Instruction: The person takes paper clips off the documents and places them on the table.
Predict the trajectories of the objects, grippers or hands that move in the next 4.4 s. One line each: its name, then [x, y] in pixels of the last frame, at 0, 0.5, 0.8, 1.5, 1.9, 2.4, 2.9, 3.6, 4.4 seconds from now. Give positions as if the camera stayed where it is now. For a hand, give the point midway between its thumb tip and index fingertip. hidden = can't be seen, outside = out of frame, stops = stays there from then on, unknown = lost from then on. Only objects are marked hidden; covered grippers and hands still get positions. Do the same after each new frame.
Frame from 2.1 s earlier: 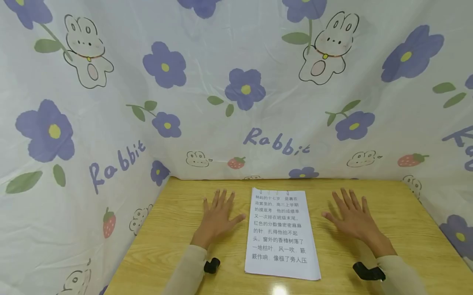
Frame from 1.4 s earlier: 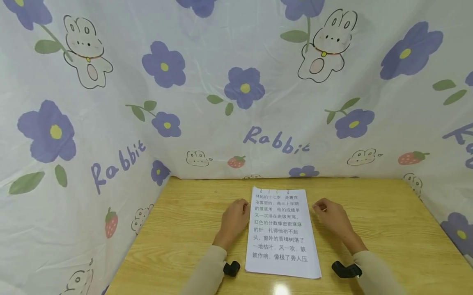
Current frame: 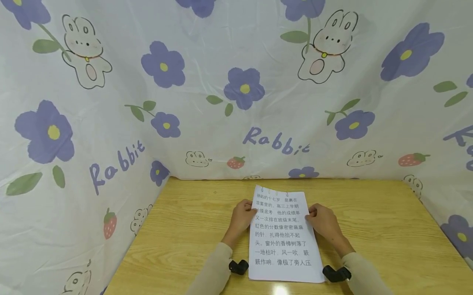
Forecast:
dark paper clip: [287, 194] [293, 186] [294, 183] [294, 182] [295, 183] [296, 182] stops
pale green paper clip: [277, 193] [282, 186] [283, 183] [282, 182] [282, 183] [283, 182] stops
yellow paper clip: [269, 191] [272, 186] [274, 182] [272, 182] [272, 183] [273, 182] stops
left hand: [250, 205] [251, 203] [253, 201] [254, 194] [254, 194] [255, 194] stops
right hand: [300, 212] [302, 205] [306, 204] [306, 203] [306, 204] [308, 199] [311, 179] [289, 179] [289, 184]

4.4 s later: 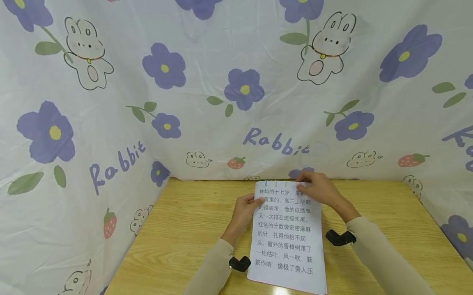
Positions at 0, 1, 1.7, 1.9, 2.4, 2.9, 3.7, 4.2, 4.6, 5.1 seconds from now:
dark paper clip: [299, 184] [302, 176] [317, 174] [325, 175] [343, 187] [352, 198] [352, 206] stops
right hand: [289, 184] [296, 175] [310, 174] [318, 175] [334, 183] [344, 194] [344, 201] [343, 198] [331, 188] [313, 176]

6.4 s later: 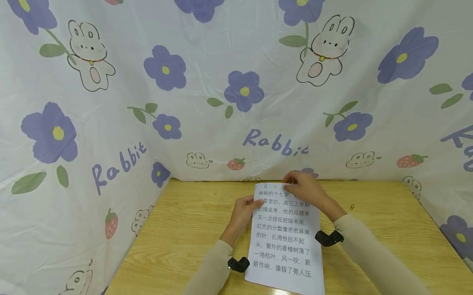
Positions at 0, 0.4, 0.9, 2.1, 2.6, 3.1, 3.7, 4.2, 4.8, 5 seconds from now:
pale green paper clip: [285, 185] [285, 185] [284, 185] [288, 181] [289, 179] [291, 177] [298, 173] [306, 171] [320, 170] [324, 171]
right hand: [276, 184] [276, 185] [277, 184] [281, 179] [283, 177] [283, 176] [290, 174] [299, 171] [313, 170] [317, 170]

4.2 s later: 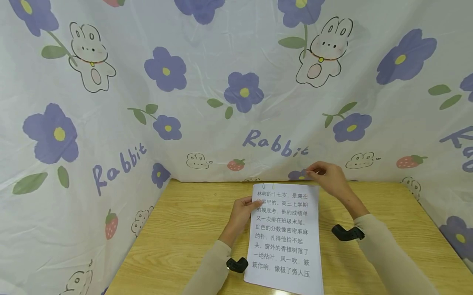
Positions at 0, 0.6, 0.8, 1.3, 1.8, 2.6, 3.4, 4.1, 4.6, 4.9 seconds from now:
pale green paper clip: [305, 171] [319, 171] [324, 171] [335, 174] [345, 178] [356, 184] [365, 194] [367, 205] [367, 207] hidden
right hand: [299, 172] [313, 170] [317, 171] [327, 173] [336, 175] [347, 180] [357, 191] [360, 202] [359, 201] [357, 198]

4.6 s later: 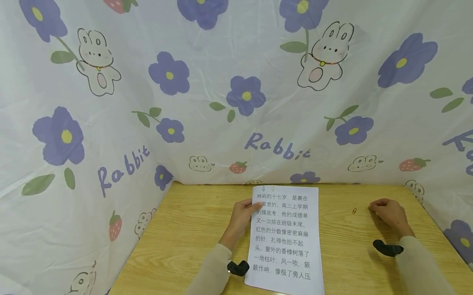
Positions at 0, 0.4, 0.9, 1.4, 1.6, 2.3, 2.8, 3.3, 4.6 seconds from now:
right hand: [362, 204] [359, 201] [337, 187] [314, 177] [307, 176] [278, 182] [269, 185] stops

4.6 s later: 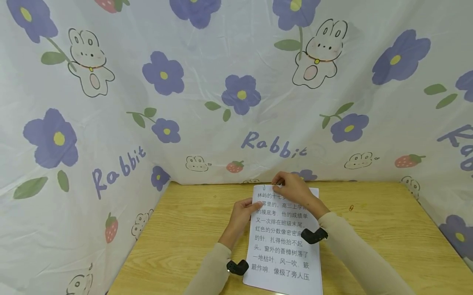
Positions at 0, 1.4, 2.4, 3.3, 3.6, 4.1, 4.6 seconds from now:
yellow paper clip: [273, 184] [279, 180] [291, 176] [314, 174] [321, 176] [336, 180] [347, 186]
right hand: [266, 185] [273, 178] [285, 174] [307, 173] [314, 174] [327, 177] [339, 181]

